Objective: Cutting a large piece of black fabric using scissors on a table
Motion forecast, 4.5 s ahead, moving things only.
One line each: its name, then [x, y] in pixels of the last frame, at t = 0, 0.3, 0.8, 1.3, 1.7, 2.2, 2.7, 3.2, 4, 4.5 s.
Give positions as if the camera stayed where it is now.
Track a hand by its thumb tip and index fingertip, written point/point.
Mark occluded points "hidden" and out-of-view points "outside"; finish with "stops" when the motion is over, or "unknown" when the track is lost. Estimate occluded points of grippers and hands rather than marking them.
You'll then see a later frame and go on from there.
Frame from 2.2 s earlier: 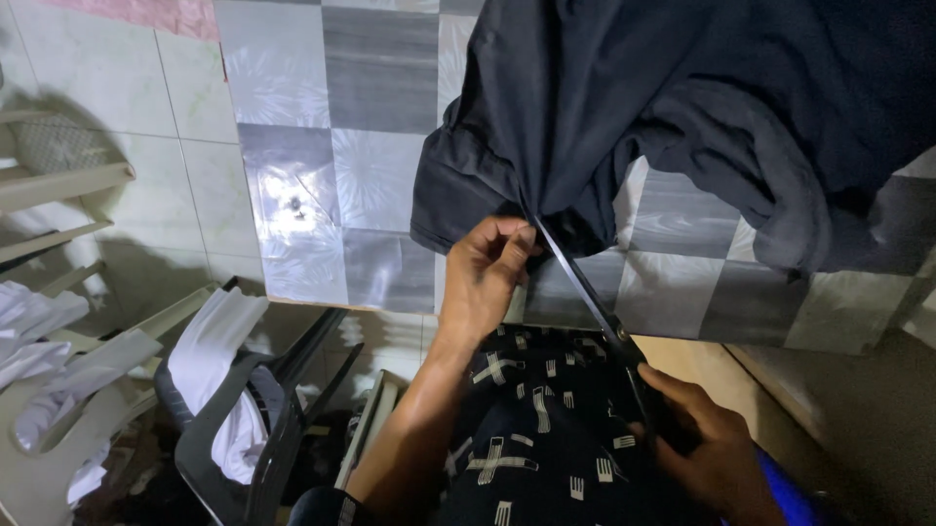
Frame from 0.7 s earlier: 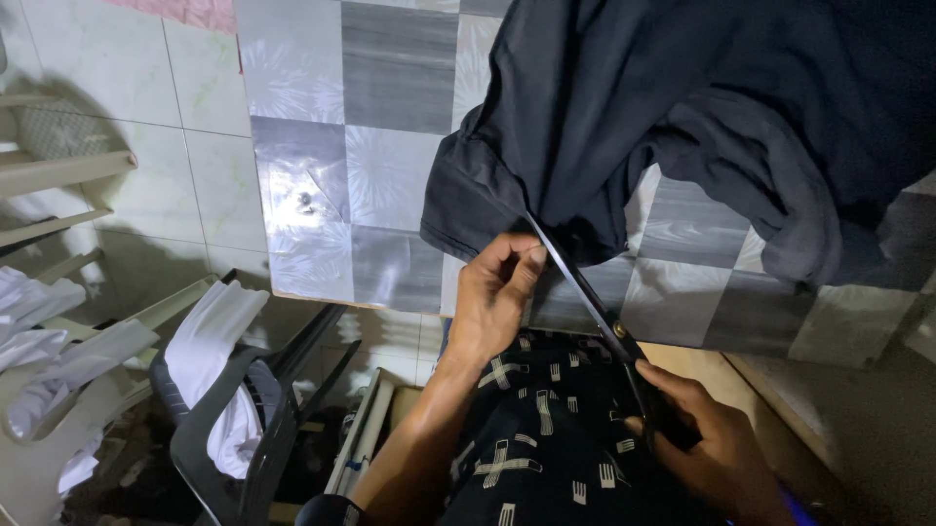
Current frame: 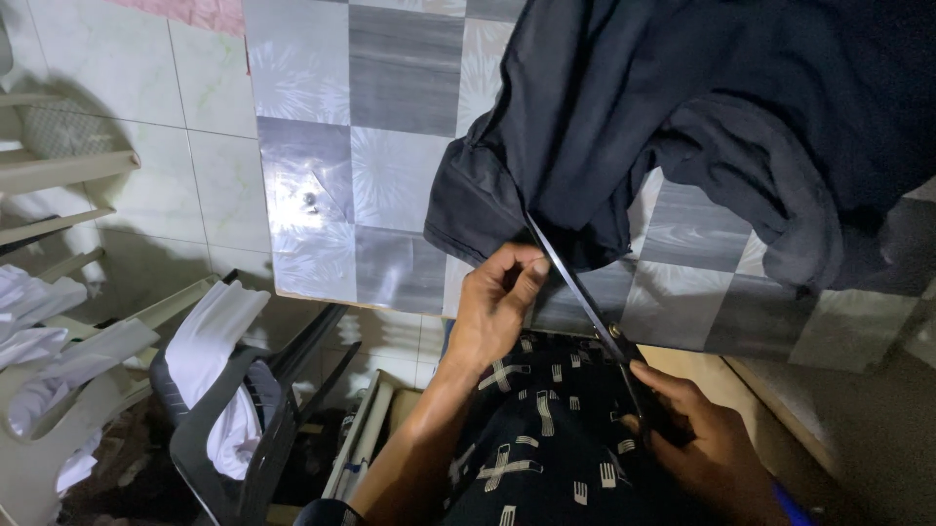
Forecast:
large black scissors: [613, 336] [612, 330] [611, 330] [612, 333] [611, 327] [604, 328] [599, 328] [590, 325] [599, 315] [596, 321]
left hand: [543, 263]/[544, 273] [517, 215]/[515, 222] [512, 213]/[519, 219] [507, 221]/[515, 224] [522, 232]/[530, 238] [517, 237]/[524, 245] [516, 246]/[523, 253] [517, 252]/[523, 257] [488, 194]/[495, 213] [489, 198]/[497, 209]
right hand: [629, 425]/[635, 365] [629, 417]/[636, 359] [630, 420]/[633, 359] [630, 425]/[637, 363] [626, 421]/[635, 360] [619, 420]/[627, 360] [616, 422]/[622, 358] [607, 417]/[613, 353] [625, 407]/[621, 345] [619, 414]/[624, 347]

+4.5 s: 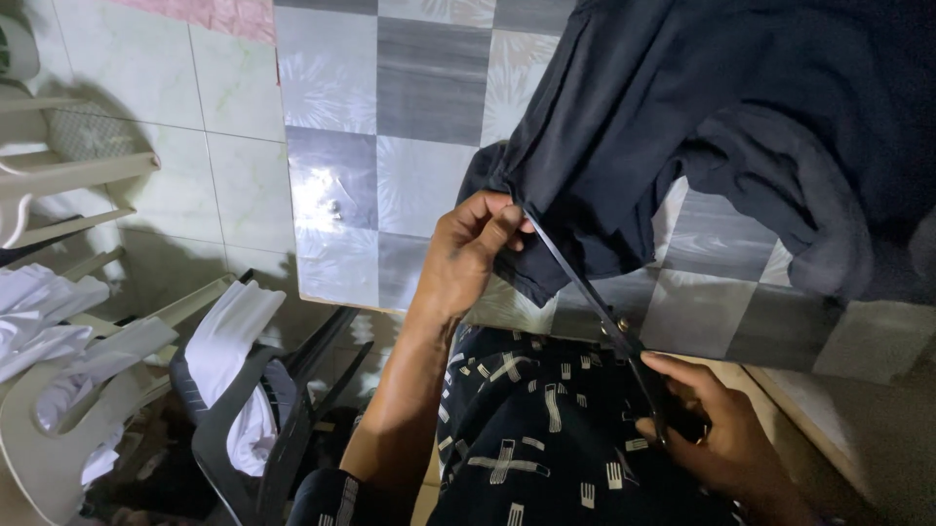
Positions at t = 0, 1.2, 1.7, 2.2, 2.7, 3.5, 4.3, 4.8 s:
left hand: [517, 211]/[524, 222] [509, 235]/[517, 247] [513, 246]/[521, 260] [511, 247]/[523, 256] [508, 235]/[511, 242] [495, 220]/[503, 224] [490, 214]/[503, 222] [505, 227]/[512, 229]
right hand: [642, 426]/[646, 358] [636, 423]/[639, 359] [630, 429]/[636, 362] [632, 436]/[634, 371] [633, 428]/[638, 366] [650, 442]/[655, 369] stops

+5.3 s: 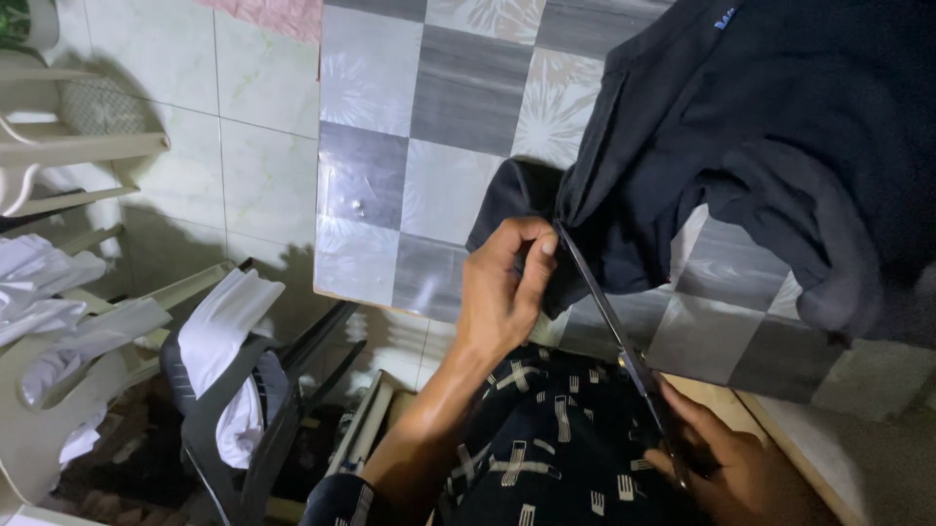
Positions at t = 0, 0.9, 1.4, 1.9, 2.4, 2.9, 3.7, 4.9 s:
black fabric garment: [743, 129] [824, 103] [831, 108] outside [851, 126] [808, 141] [785, 186] [864, 147]
large black scissors: [632, 358] outside outside [925, 122] [787, 241] [715, 337] [631, 408] [746, 331]
left hand: [548, 240]/[553, 245] [505, 224]/[504, 209] [529, 143]/[530, 111] [600, 188]/[612, 113] [622, 198]/[611, 157] [597, 260]/[590, 233] [622, 264]/[618, 258] [615, 156]/[607, 151]
right hand: [653, 455]/[659, 380] [743, 116]/outside outside unknown

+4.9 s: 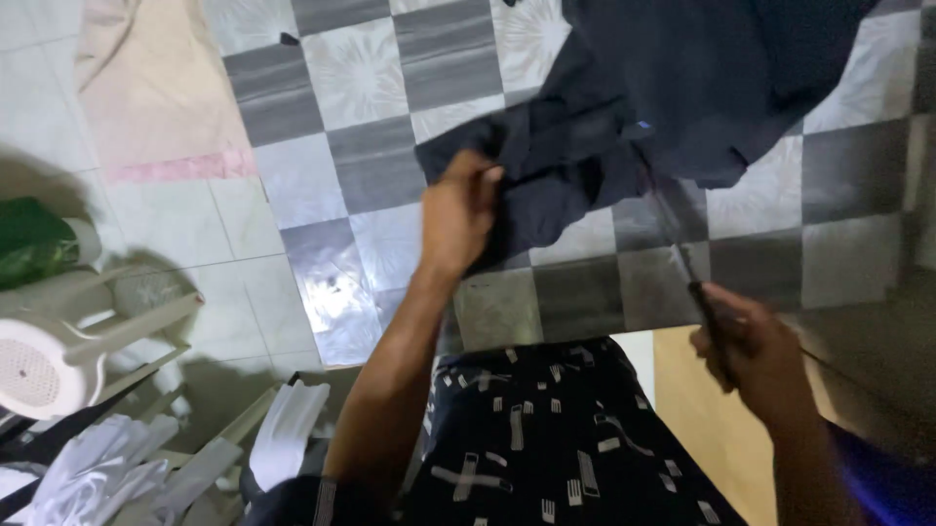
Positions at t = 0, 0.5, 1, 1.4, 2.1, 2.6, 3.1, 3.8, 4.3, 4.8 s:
black fabric garment: [665, 95] [642, 84] [640, 101] [635, 110] [636, 98] [636, 96] [641, 96] [631, 108] [621, 116] [600, 134]
large black scissors: [684, 270] [671, 270] [675, 314] [611, 376] [601, 376] [601, 374] [610, 375] [602, 383] [589, 370] [606, 377]
left hand: [493, 176]/[488, 175] [528, 185]/[500, 140] [486, 282]/[474, 285] [495, 275]/[496, 268] [498, 287]/[491, 261] [497, 276]/[504, 290] [504, 283]/[510, 275] [513, 297]/[520, 293] [508, 259]/[499, 282] [492, 278]/[500, 272]
right hand: [700, 336]/[698, 312] [690, 352]/[702, 302] [697, 401]/[700, 344] [651, 457]/[641, 397] [658, 471]/[647, 409] [656, 462]/[645, 401] [671, 464]/[653, 405] [642, 472]/[631, 416] [637, 464]/[624, 400] [648, 474]/[641, 409]

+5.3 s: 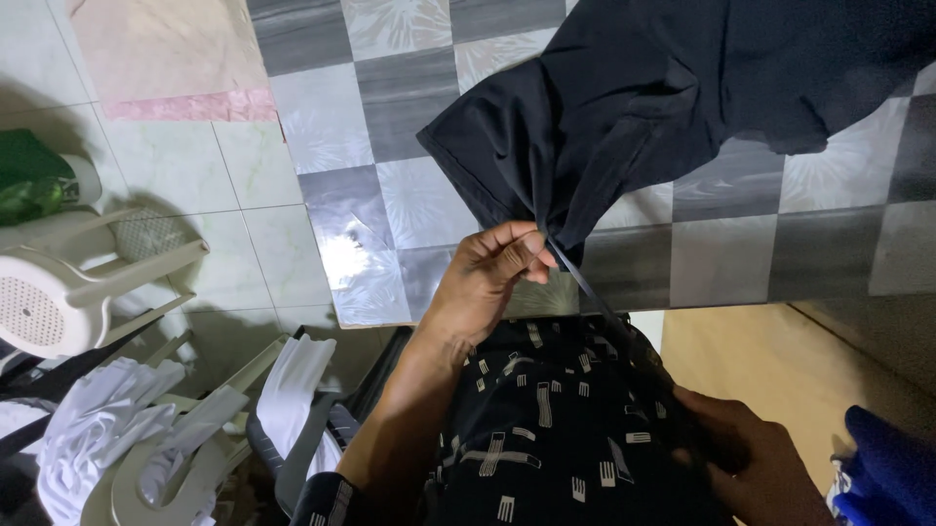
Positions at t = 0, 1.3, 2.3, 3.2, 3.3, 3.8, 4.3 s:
left hand: [537, 244]/[550, 237] [535, 222]/[548, 242] [538, 238]/[554, 238] [545, 243]/[555, 235] stops

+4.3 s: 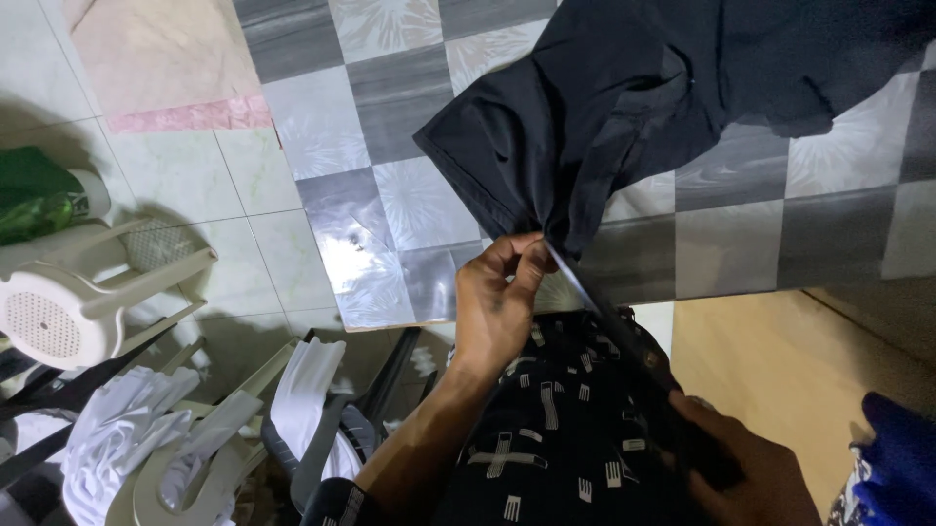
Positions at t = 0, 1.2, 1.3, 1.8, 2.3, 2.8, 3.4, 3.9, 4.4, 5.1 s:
black fabric garment: [670, 73] [667, 85] [665, 86] [669, 82] [651, 75] [653, 75] [657, 79] [662, 78] [666, 75] [672, 74]
large black scissors: [639, 354] [627, 365] [627, 361] [631, 357] [656, 365] [673, 365] [674, 361] [662, 363] [654, 369] [643, 369]
left hand: [542, 245]/[555, 246] [556, 263]/[566, 259] [547, 256]/[550, 241] [542, 227]/[551, 254] [528, 220]/[549, 245] [533, 232]/[558, 255] [532, 241]/[553, 272] [544, 244]/[567, 260] [558, 257]/[575, 260] [566, 259]/[579, 264]
right hand: [679, 462]/[680, 392] [658, 462]/[660, 396] [668, 459]/[662, 390] [666, 464]/[660, 393] [716, 481]/[698, 403] [734, 482]/[710, 405] [733, 472]/[709, 399] [705, 473]/[694, 397] [718, 491]/[697, 407] [674, 478]/[676, 405]

